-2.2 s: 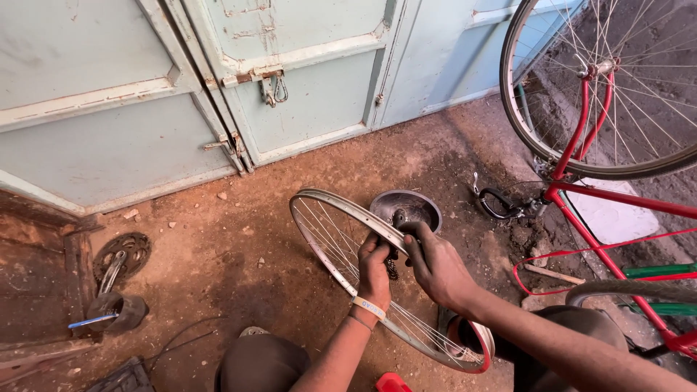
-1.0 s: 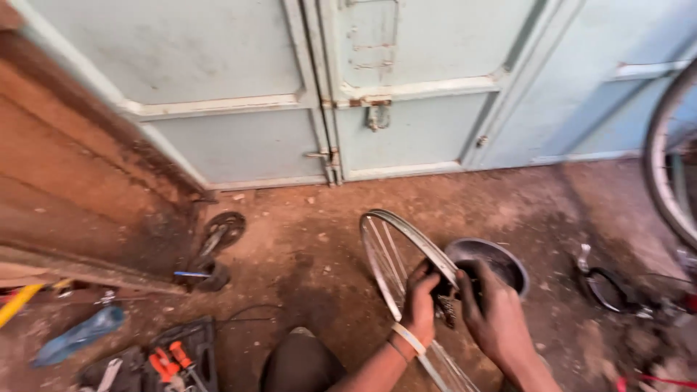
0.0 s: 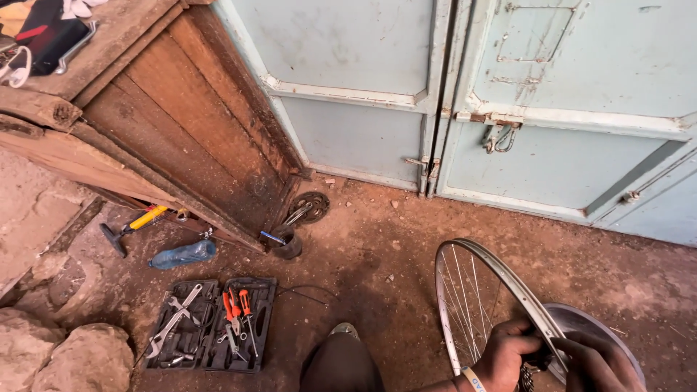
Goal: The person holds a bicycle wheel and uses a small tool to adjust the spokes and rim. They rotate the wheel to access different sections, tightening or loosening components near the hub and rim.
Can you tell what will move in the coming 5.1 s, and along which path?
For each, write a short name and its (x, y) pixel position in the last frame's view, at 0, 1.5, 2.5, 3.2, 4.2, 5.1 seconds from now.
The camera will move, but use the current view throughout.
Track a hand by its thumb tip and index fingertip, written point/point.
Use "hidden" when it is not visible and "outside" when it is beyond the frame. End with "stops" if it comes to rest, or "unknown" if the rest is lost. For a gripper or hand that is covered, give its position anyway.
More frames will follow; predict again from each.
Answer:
silver spoked bicycle wheel without tire: (510, 343) (523, 356) (524, 357) (526, 356) (528, 356) (536, 360)
left hand: (547, 342)/(553, 336) (542, 334)/(551, 320) (537, 336)/(547, 333) (541, 337)/(552, 322) (536, 336)/(544, 331) (532, 334)/(538, 312)
right hand: (572, 350)/(554, 339) (569, 347)/(567, 318) (566, 349)/(563, 321) (571, 349)/(566, 322) (572, 348)/(567, 322) (683, 337)/(682, 336)

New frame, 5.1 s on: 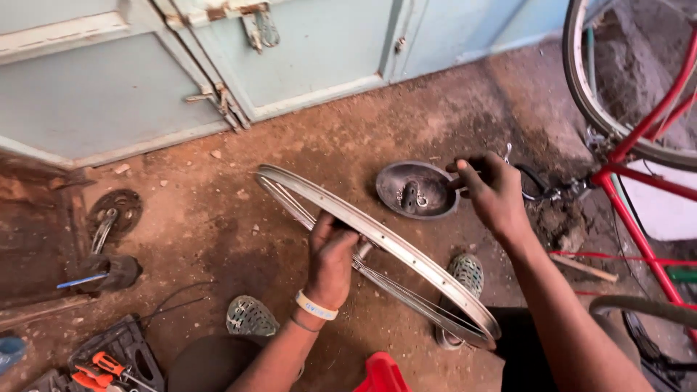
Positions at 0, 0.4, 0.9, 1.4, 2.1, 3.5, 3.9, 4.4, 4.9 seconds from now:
silver spoked bicycle wheel without tire: (372, 253) (355, 210) (351, 176) (338, 174) (351, 168) (336, 183) (340, 186) (322, 187) (310, 198)
left hand: (361, 233)/(358, 210) (365, 221)/(362, 200) (343, 210)/(333, 180) (349, 193)/(325, 164) (353, 171)/(345, 151) (395, 207)/(403, 210) (384, 200)/(397, 186) (354, 188)/(364, 163) (354, 180)/(362, 153)
right hand: (455, 164)/(456, 162) (420, 193)/(422, 189) (396, 199)/(397, 202) (397, 200)/(397, 203) (389, 197)/(401, 190) (404, 176)/(408, 176) (407, 174)/(406, 173) (364, 242)/(365, 234) (377, 219)/(378, 214)

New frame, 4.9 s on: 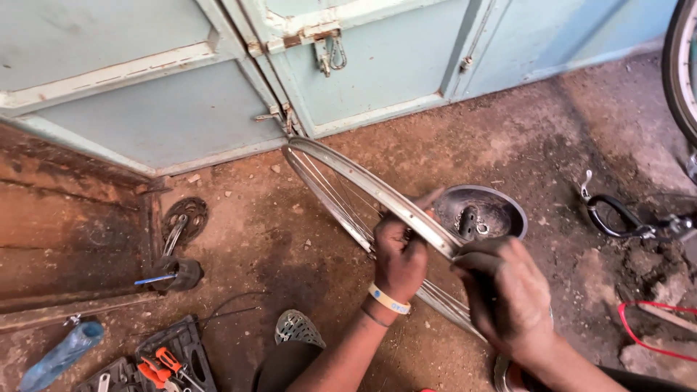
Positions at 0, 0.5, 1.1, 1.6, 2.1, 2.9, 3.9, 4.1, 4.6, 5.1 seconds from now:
silver spoked bicycle wheel without tire: (383, 237) (385, 234) (375, 227) (372, 227) (370, 227) (370, 228) (365, 228) (367, 228) (373, 228) (372, 223)
left hand: (430, 220)/(442, 193) (438, 227)/(430, 246) (428, 225)/(440, 214) (422, 221)/(435, 215) (431, 230)/(435, 232) (428, 235)/(431, 238) (425, 236)/(429, 236) (427, 236)/(431, 235) (435, 236)/(436, 238) (443, 233)/(446, 236)
right hand: (459, 269)/(460, 263) (478, 233)/(483, 232) (461, 241)/(457, 236) (459, 222)/(452, 229) (458, 223)/(444, 231) (449, 235)/(439, 238) (453, 236)/(436, 238) (454, 235)/(439, 241) (455, 234)/(440, 239) (464, 233)/(445, 237)

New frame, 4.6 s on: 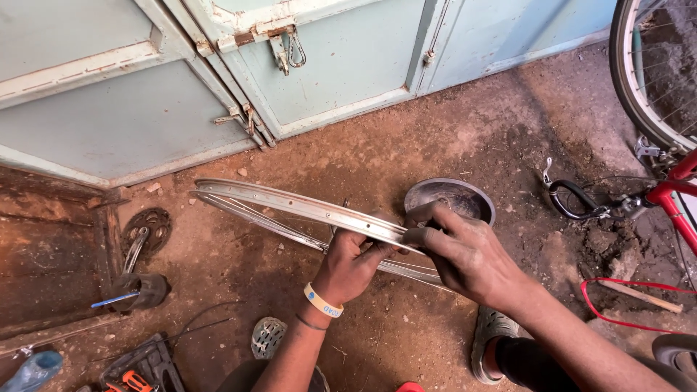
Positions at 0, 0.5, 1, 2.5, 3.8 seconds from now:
left hand: (401, 240)/(401, 242) (408, 237)/(411, 239) (406, 233)/(413, 233) (405, 225)/(413, 229) (409, 225)/(413, 224)
right hand: (419, 238)/(404, 244) (428, 237)/(410, 242) (429, 230)/(413, 235) (429, 222)/(424, 225) (431, 221)/(428, 222)

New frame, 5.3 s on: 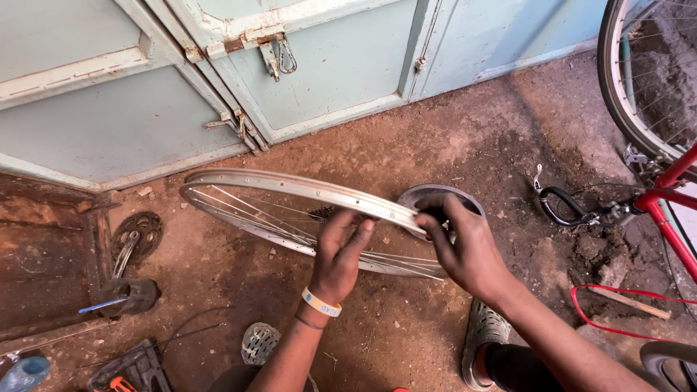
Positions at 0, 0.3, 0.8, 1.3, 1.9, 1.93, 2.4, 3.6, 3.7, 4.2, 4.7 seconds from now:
silver spoked bicycle wheel without tire: (327, 225) (327, 222) (333, 234) (361, 245) (346, 242) (345, 243) (337, 239) (332, 235) stops
left hand: (367, 224)/(379, 217) (308, 201)/(314, 198) (334, 214)/(349, 225) (353, 213)/(366, 222) (340, 205)/(349, 210) (339, 205)/(348, 209) (335, 205)/(338, 205) (343, 237)/(352, 239) (348, 234)/(353, 234) (343, 226)/(350, 231) (339, 226)/(344, 229)
right hand: (420, 219)/(417, 216) (415, 212)/(415, 225) (418, 194)/(425, 205) (401, 282)/(400, 262) (432, 265)/(440, 275) (430, 261)/(439, 270) (413, 219)/(421, 216) (379, 231)/(394, 225) (380, 229)/(398, 219) (394, 246)/(395, 240) (401, 247)/(402, 240)

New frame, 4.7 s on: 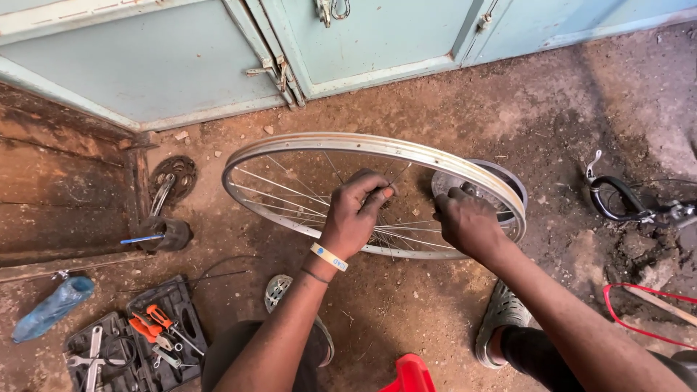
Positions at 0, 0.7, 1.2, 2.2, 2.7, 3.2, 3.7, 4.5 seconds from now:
silver spoked bicycle wheel without tire: (370, 201) (372, 202) (375, 199) (378, 207) (391, 237) (397, 273) (393, 276) (387, 268)
left hand: (386, 189)/(392, 192) (387, 189)/(392, 190) (386, 186)/(395, 187) (402, 207)/(404, 213) (398, 256)/(392, 272) (430, 324)/(439, 325) (444, 325)/(432, 327) (428, 297)/(424, 301)
right hand: (439, 219)/(441, 212) (437, 230)/(421, 220) (430, 239)/(417, 230) (443, 238)/(438, 239) (464, 258)/(447, 223) (457, 298)/(454, 291) (458, 304)/(453, 301) (435, 304)/(423, 274)

